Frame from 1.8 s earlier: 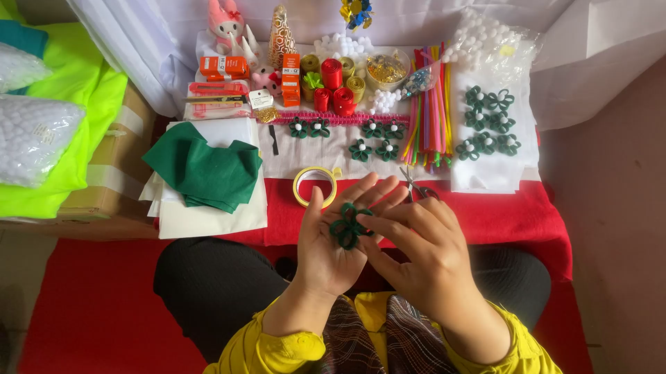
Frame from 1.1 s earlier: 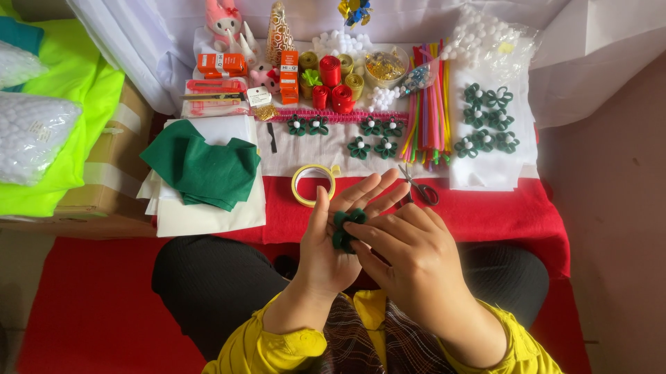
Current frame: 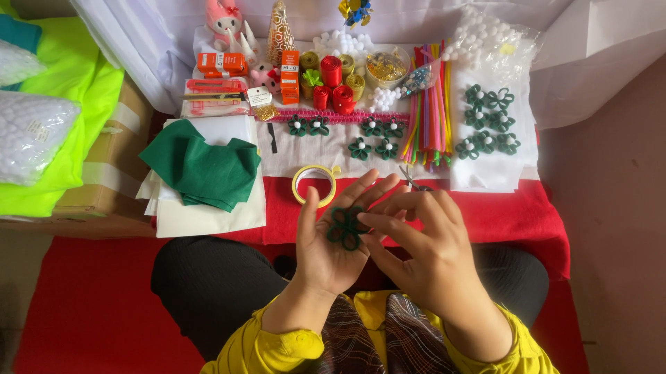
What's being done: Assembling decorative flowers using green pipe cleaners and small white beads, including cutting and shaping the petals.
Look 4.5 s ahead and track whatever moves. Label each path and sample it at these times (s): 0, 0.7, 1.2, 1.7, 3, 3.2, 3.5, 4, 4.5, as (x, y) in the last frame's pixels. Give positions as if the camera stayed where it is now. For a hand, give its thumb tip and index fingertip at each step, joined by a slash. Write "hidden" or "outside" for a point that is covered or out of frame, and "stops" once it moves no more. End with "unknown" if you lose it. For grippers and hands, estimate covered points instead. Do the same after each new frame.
green pipe cleaner flower: (347, 228) (351, 232) (362, 223) (360, 222) (365, 199) stops
black-handled scissors: (411, 183) (411, 183) (411, 183) (411, 183) (411, 183) (411, 183) (411, 183) (420, 197) (414, 208)
left hand: (310, 187)/(375, 172) (330, 191)/(383, 180) (357, 230)/(385, 177) (361, 244)/(389, 177) (336, 195)/(336, 185) (336, 195)/(337, 185) (339, 195)/(340, 187) (347, 194)/(347, 187) (355, 195)/(359, 184)
right hand: (366, 241)/(363, 217) (364, 242)/(363, 225) (387, 233)/(379, 216) (379, 231)/(378, 206) (399, 190)/(403, 186) (423, 190)/(431, 184) (411, 207)/(430, 199) (417, 218)/(434, 206) (407, 230)/(410, 212)

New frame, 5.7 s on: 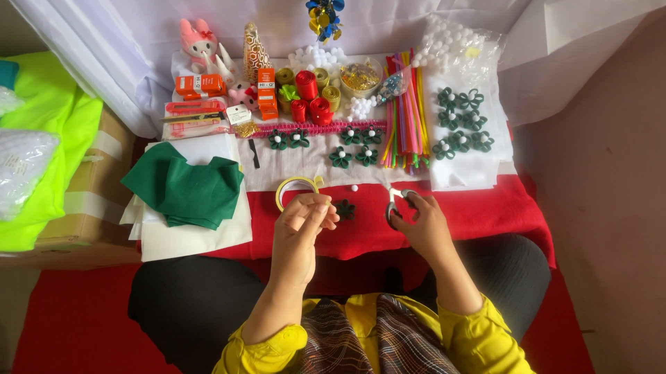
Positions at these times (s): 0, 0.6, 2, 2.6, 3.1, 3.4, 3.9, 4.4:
small piece of yellow tape: hidden (341, 212) (367, 227) (361, 235) (360, 239) stops
left hand: (325, 206)/(329, 201) (338, 214)/(339, 208) (353, 250)/(337, 228) (355, 254)/(331, 230) (356, 254)/(323, 228) (352, 254)/(320, 226) (354, 255)/(321, 227) (353, 253)/(321, 232)
right hand: (389, 220)/(408, 197) (375, 221)/(374, 217) (372, 262)/(376, 226) (370, 267)/(367, 242) (370, 270)/(365, 245) (369, 271)/(363, 248) (370, 254)/(370, 246) (364, 256)/(362, 246)

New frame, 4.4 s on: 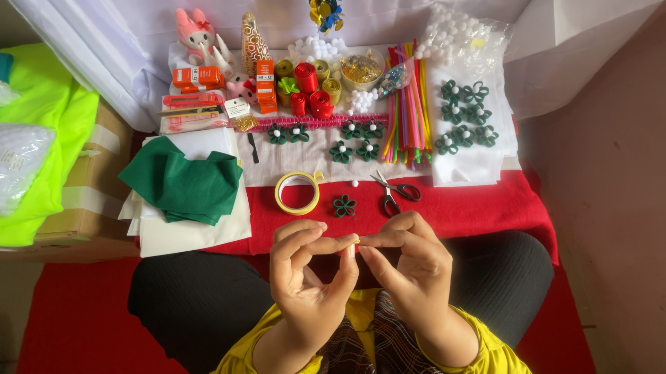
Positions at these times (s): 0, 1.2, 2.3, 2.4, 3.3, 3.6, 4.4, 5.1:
small piece of yellow tape: (356, 239) (370, 248) (367, 251) (367, 251) (366, 250) (369, 249) (365, 246) (333, 216)
left hand: (352, 250)/(319, 229) (358, 257)/(366, 255) (362, 259)/(360, 257) (362, 260)/(360, 258) (364, 260)/(361, 260) (365, 259)/(365, 257) (360, 257)/(359, 252) (329, 226)/(333, 224)
right hand: (363, 253)/(361, 243) (378, 255)/(379, 253) (375, 256)/(372, 252) (375, 253)/(374, 253) (374, 254)/(375, 251) (378, 250)/(379, 250) (373, 253)/(372, 251) (360, 182)/(359, 176)

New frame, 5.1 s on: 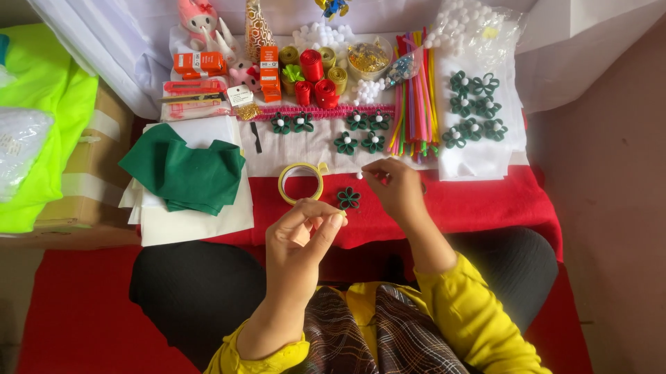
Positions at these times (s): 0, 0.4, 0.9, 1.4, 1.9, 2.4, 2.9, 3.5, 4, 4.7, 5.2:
small white bead: (359, 176) (367, 193) (377, 216) (388, 241) (389, 248) (389, 249) (389, 241) (408, 217) (409, 214) (408, 221) (406, 207)
small piece of yellow tape: (342, 213) (332, 210) (336, 210) (373, 235) (378, 242) (381, 244) (384, 236) hidden hidden (402, 215) (403, 204)
left hand: (338, 224)/(342, 221) (331, 214)/(334, 214) (336, 213)/(338, 213) (368, 243)/(369, 236) (373, 248)/(374, 243) (377, 249)/(378, 242) (378, 247)/(381, 236) (399, 266)/(406, 222) (389, 253)/(396, 212) (396, 260)/(403, 223) (391, 254)/(399, 227)
right hand: (368, 177)/(366, 172) (359, 179)/(357, 172) (363, 180)/(362, 171) (391, 250)/(394, 234) (390, 258)/(397, 242) (390, 257)/(397, 245) (391, 249)/(399, 238) (404, 227)/(418, 221) (411, 222)/(421, 204) (409, 229)/(417, 215) (412, 212)/(413, 201)

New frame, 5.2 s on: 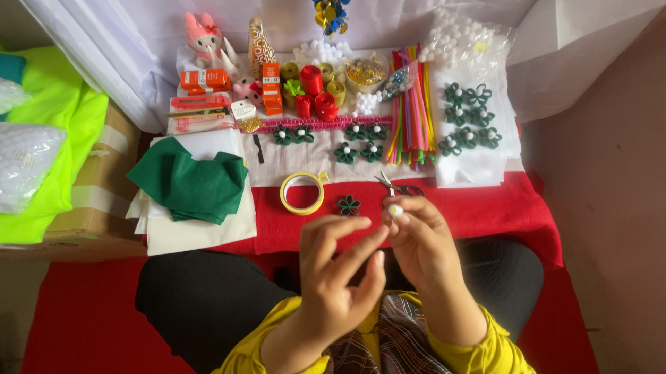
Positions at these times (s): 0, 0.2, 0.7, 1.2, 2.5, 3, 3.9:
small white bead: (395, 211) (372, 196) hidden hidden hidden hidden hidden
left hand: (381, 255)/(387, 229) (344, 208)/(353, 195) (347, 222)/(341, 198) (347, 224)/(342, 201) (346, 222)/(343, 200) (346, 222)/(343, 200) (345, 219)/(352, 209)
right hand: (402, 217)/(402, 205) (374, 200)/(374, 191) (351, 210)/(348, 205) (353, 212)/(347, 207) (351, 212)/(346, 208) (350, 214)/(347, 209) (364, 211)/(364, 206)

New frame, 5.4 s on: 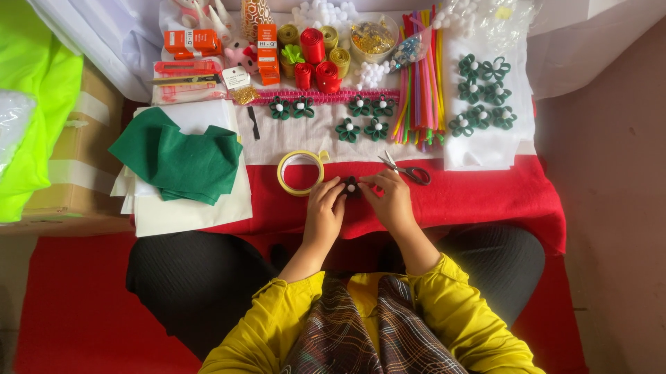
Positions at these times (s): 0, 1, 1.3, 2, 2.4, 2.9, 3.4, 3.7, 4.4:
green pipe cleaner flower: (351, 188) (348, 188) (348, 188) (344, 190) (327, 179) (325, 121) (330, 103) stops
small white bead: (351, 188) (353, 189) (353, 189) (348, 191) (339, 155) (329, 121) hidden hidden hidden
left hand: (344, 195)/(345, 184) (340, 193)/(340, 182) (341, 194)/(341, 182) (330, 177)/(343, 169) (328, 176)/(324, 162) (328, 109)/(322, 104) (334, 94)/(323, 92) (339, 99)/(323, 93) (336, 101)/(321, 91)
right hand: (361, 187)/(360, 179) (352, 193)/(355, 186) (352, 192)/(354, 187) (347, 195)/(347, 185) (387, 184)/(393, 172) (416, 175)/(419, 167) (413, 176)/(419, 168) stops

